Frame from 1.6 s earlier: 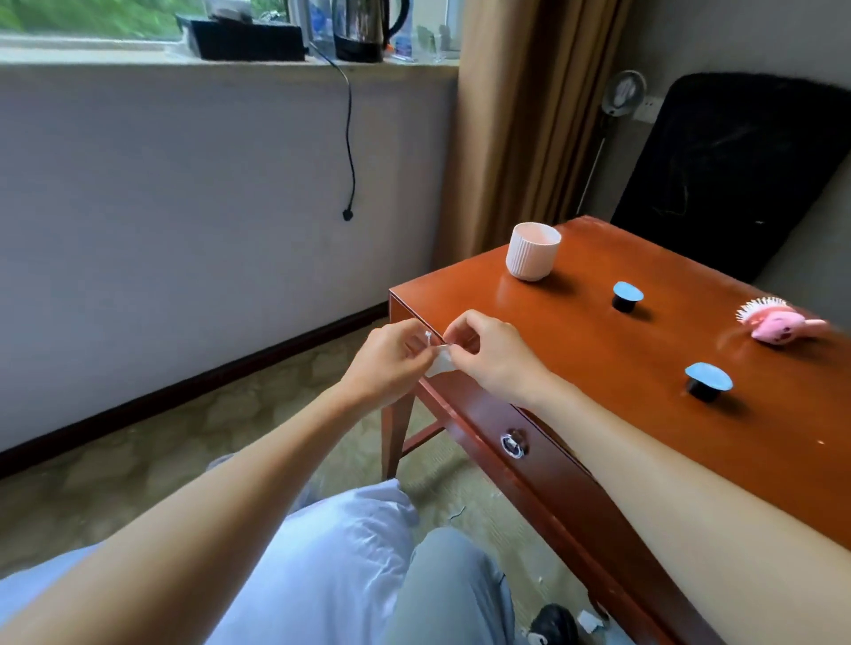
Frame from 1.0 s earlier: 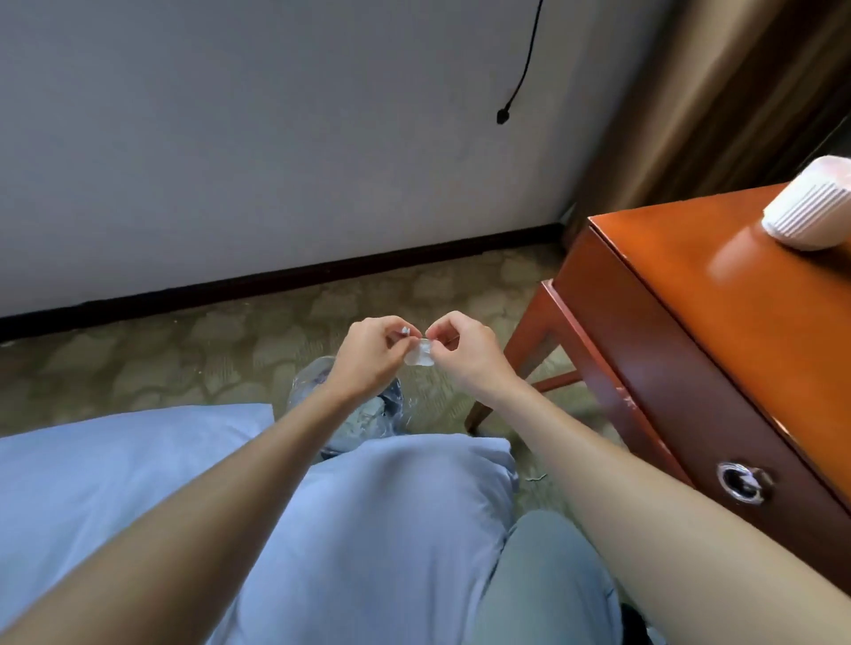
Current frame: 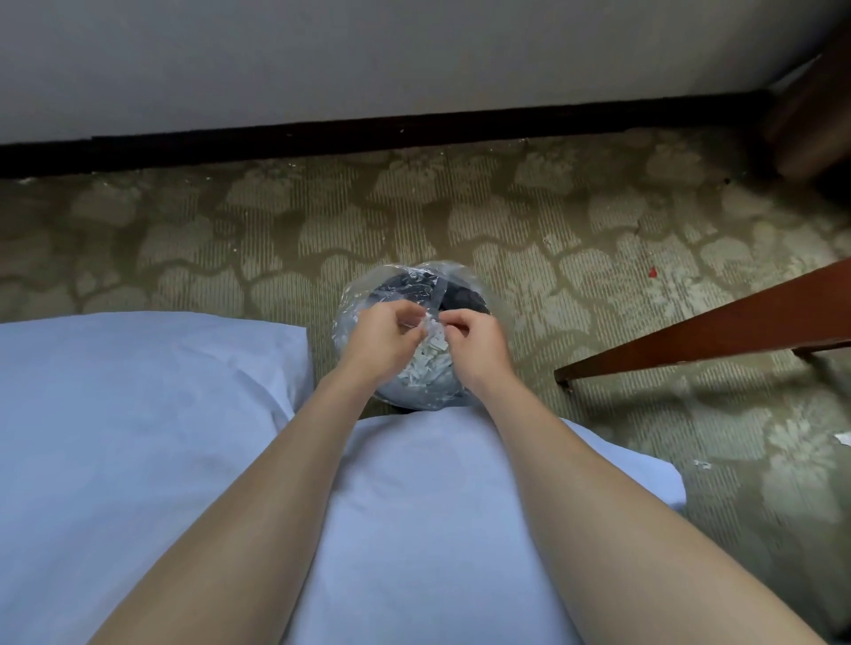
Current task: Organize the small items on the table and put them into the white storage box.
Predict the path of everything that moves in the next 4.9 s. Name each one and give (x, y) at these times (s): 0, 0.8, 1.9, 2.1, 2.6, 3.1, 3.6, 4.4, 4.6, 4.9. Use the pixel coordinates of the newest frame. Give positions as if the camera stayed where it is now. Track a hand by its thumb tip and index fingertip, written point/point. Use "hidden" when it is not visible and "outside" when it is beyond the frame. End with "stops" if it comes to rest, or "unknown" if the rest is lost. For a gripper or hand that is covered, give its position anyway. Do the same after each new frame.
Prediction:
left hand: (423, 327)/(424, 314) (530, 373)/(540, 338) unknown
right hand: (454, 325)/(441, 315) (613, 392)/(583, 339) unknown

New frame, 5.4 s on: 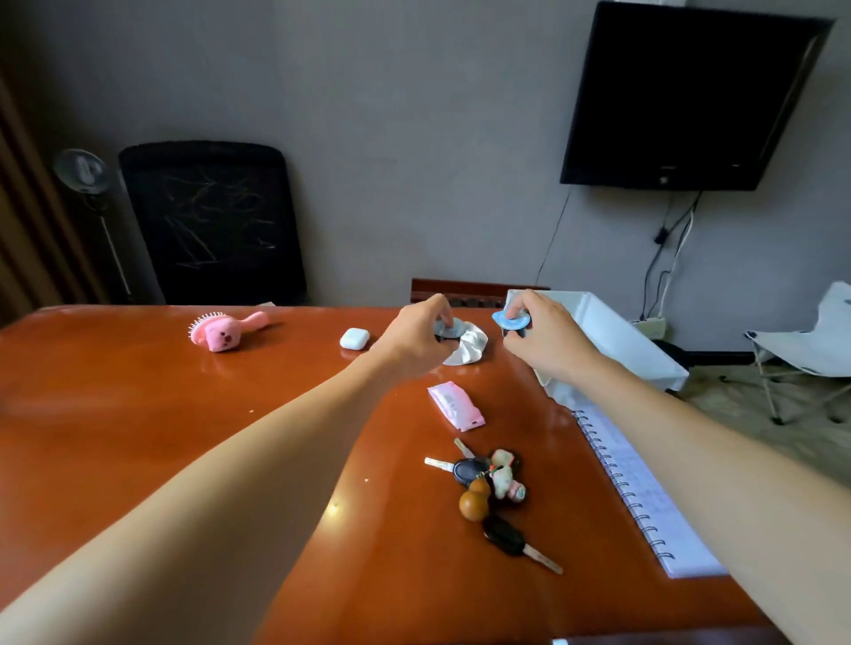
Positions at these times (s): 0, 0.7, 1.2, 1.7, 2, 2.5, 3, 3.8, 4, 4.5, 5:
black capsule with blue lid: (449, 330) (535, 320) (538, 328) (530, 318) (535, 316) (527, 319) stops
black capsule with blue lid: (512, 322) (561, 322) (555, 327) (549, 321) stops
key bunch with gourd charm: (484, 480) (484, 480) (484, 480) (484, 480) (484, 480) (484, 480) (484, 480) (481, 475) (477, 465) (490, 456) (491, 456)
left hand: (452, 342)/(449, 326) (535, 321)/(534, 312) (534, 333)/(531, 317) (534, 332)/(527, 316) (538, 324)/(530, 308) (525, 317)/(525, 299) (476, 351)/(478, 325) (440, 457)/(457, 434) (433, 470)/(450, 445) (445, 472)/(464, 443) (436, 437)/(465, 401)
right hand: (511, 336)/(512, 322) (558, 328)/(557, 317) (553, 332)/(551, 321) (551, 332)/(546, 313) (553, 336)/(548, 317) (551, 324)/(546, 311) (519, 336)/(505, 313) (472, 490)/(468, 456) (465, 472)/(467, 443) (474, 460)/(489, 445) (492, 478)/(487, 437)

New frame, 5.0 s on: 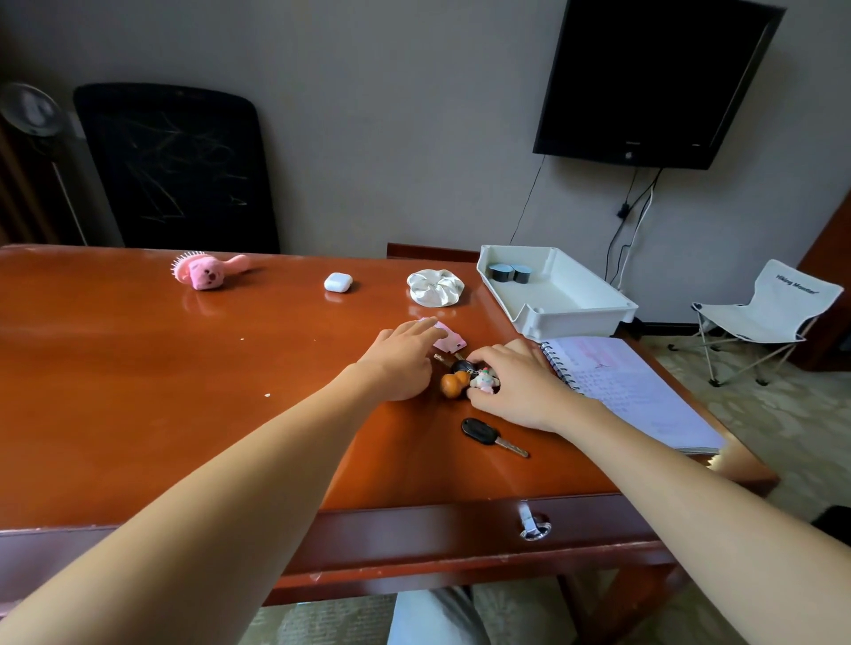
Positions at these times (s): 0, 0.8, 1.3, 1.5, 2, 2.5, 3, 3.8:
key bunch with gourd charm: (468, 378) (484, 327) (504, 263) (523, 257) (550, 256) (537, 265) (542, 273) (544, 274)
pink packet: (448, 339) (437, 342) (452, 286) (475, 272) (514, 270) (521, 282) (522, 288) (519, 281)
left hand: (420, 359)/(446, 330) (445, 342)/(436, 329) (462, 290)/(458, 269) (483, 274)/(481, 255) (519, 268)/(519, 256) (527, 278)/(519, 272) (526, 283)/(518, 280) (512, 290)/(510, 287)
right hand: (470, 389)/(465, 358) (485, 323)/(475, 305) (512, 259)/(501, 243) (534, 254)/(525, 240) (558, 253)/(552, 242) (544, 256)/(542, 245) (546, 264)/(543, 261) (537, 288)/(528, 289)

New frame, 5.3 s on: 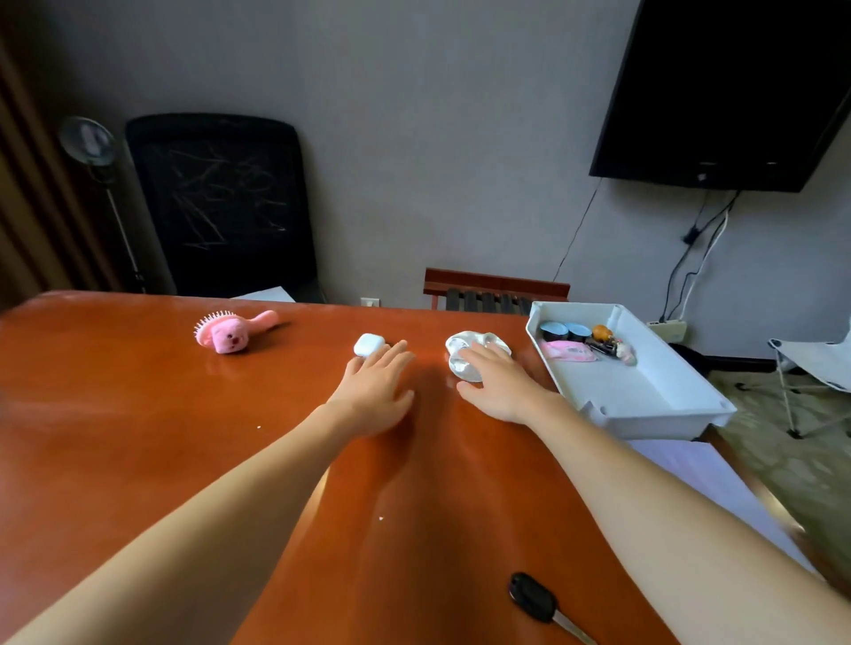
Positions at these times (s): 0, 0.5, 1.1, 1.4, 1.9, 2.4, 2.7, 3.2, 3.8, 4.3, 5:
white satin scrunchie: (476, 354) (454, 368) (452, 372) (449, 374) (447, 383) (454, 408) (494, 356) (598, 339) (583, 371) (586, 377) (586, 377)
white earbud case: (368, 346) (368, 346) (371, 345) (372, 344) (382, 369) (399, 401) (426, 368) (513, 347) (541, 345) (582, 342) (578, 339)
left hand: (414, 385)/(415, 350) (412, 392)/(409, 360) (392, 372)/(387, 343) (396, 371)/(385, 348) (385, 381)/(396, 371) (390, 412)/(408, 388) (412, 381)/(436, 353) (516, 356)/(526, 334) (543, 353)/(551, 330) (585, 355)/(591, 307) (556, 339)/(562, 314)
right hand: (458, 382)/(457, 350) (446, 387)/(455, 363) (449, 381)/(444, 370) (447, 383)/(447, 370) (447, 387)/(455, 376) (455, 405)/(449, 394) (495, 353)/(486, 342) (600, 343)/(592, 336) (583, 353)/(572, 340) (593, 353)/(584, 330) (586, 354)/(590, 350)

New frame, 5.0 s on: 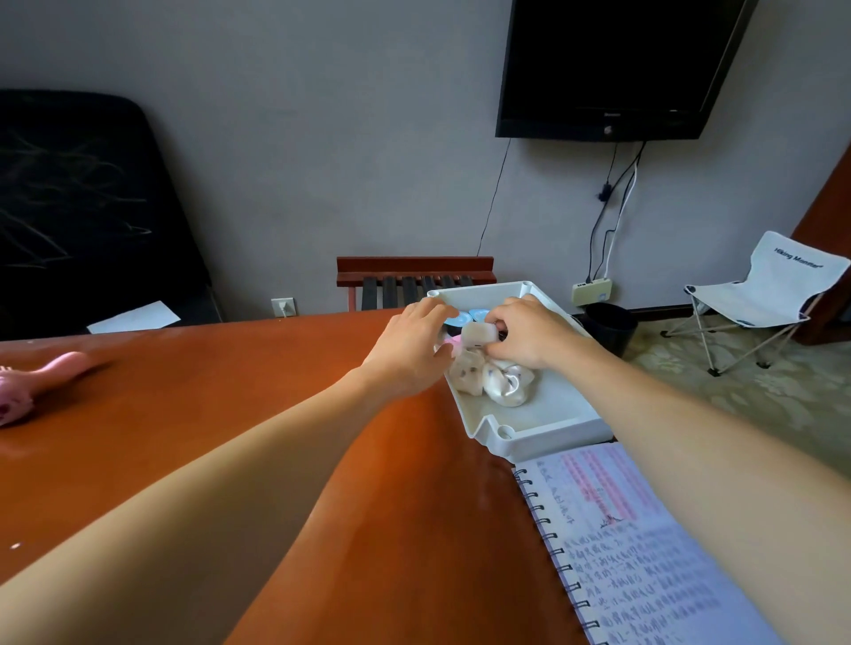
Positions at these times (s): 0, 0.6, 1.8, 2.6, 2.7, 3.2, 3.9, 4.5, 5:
pink bear hairbrush: (20, 391) (20, 391) (20, 391) (5, 396) (11, 397) (24, 438) (166, 489) (346, 477) (479, 505)
left hand: (449, 339)/(455, 306) (398, 368)/(402, 323) outside outside outside outside outside outside/(238, 609) outside
right hand: (490, 350)/(494, 345) (464, 346)/(459, 325) outside outside outside outside (63, 558)/(86, 484) (266, 579)/(308, 507) (431, 629)/(472, 551)

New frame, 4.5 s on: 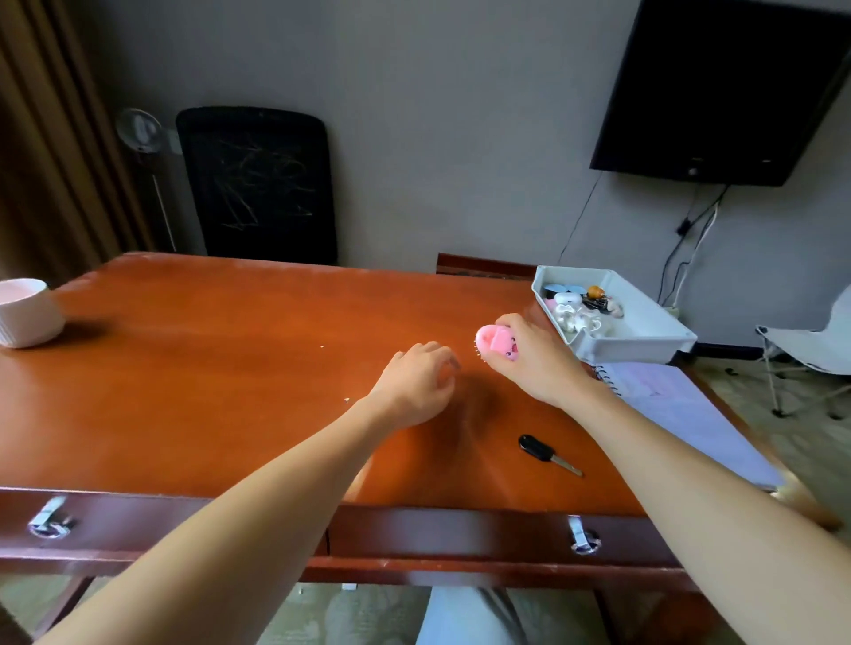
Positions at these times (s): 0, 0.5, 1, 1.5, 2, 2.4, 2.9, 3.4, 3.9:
pink bear hairbrush: (497, 342) (580, 362) (608, 374) (643, 311) (622, 286) (609, 297) stops
single black car key: (545, 453) (542, 451) (536, 437) (546, 343) (562, 300) (578, 315) (585, 328) (579, 331) (576, 329)
left hand: (449, 376)/(459, 369) (534, 434)/(540, 410) (552, 447)/(544, 434) (563, 340)/(553, 337) (568, 294)/(561, 293) (584, 311)/(575, 310) (594, 324)/(587, 321) (584, 330)/(587, 325) (576, 310)/(576, 309)
right hand: (483, 348)/(497, 329) (566, 368)/(583, 354) (597, 374)/(611, 363) (633, 313)/(651, 304) (612, 281)/(625, 285) (603, 287)/(616, 289) (595, 298)/(612, 294) (611, 311)/(604, 292) (612, 307)/(606, 291)

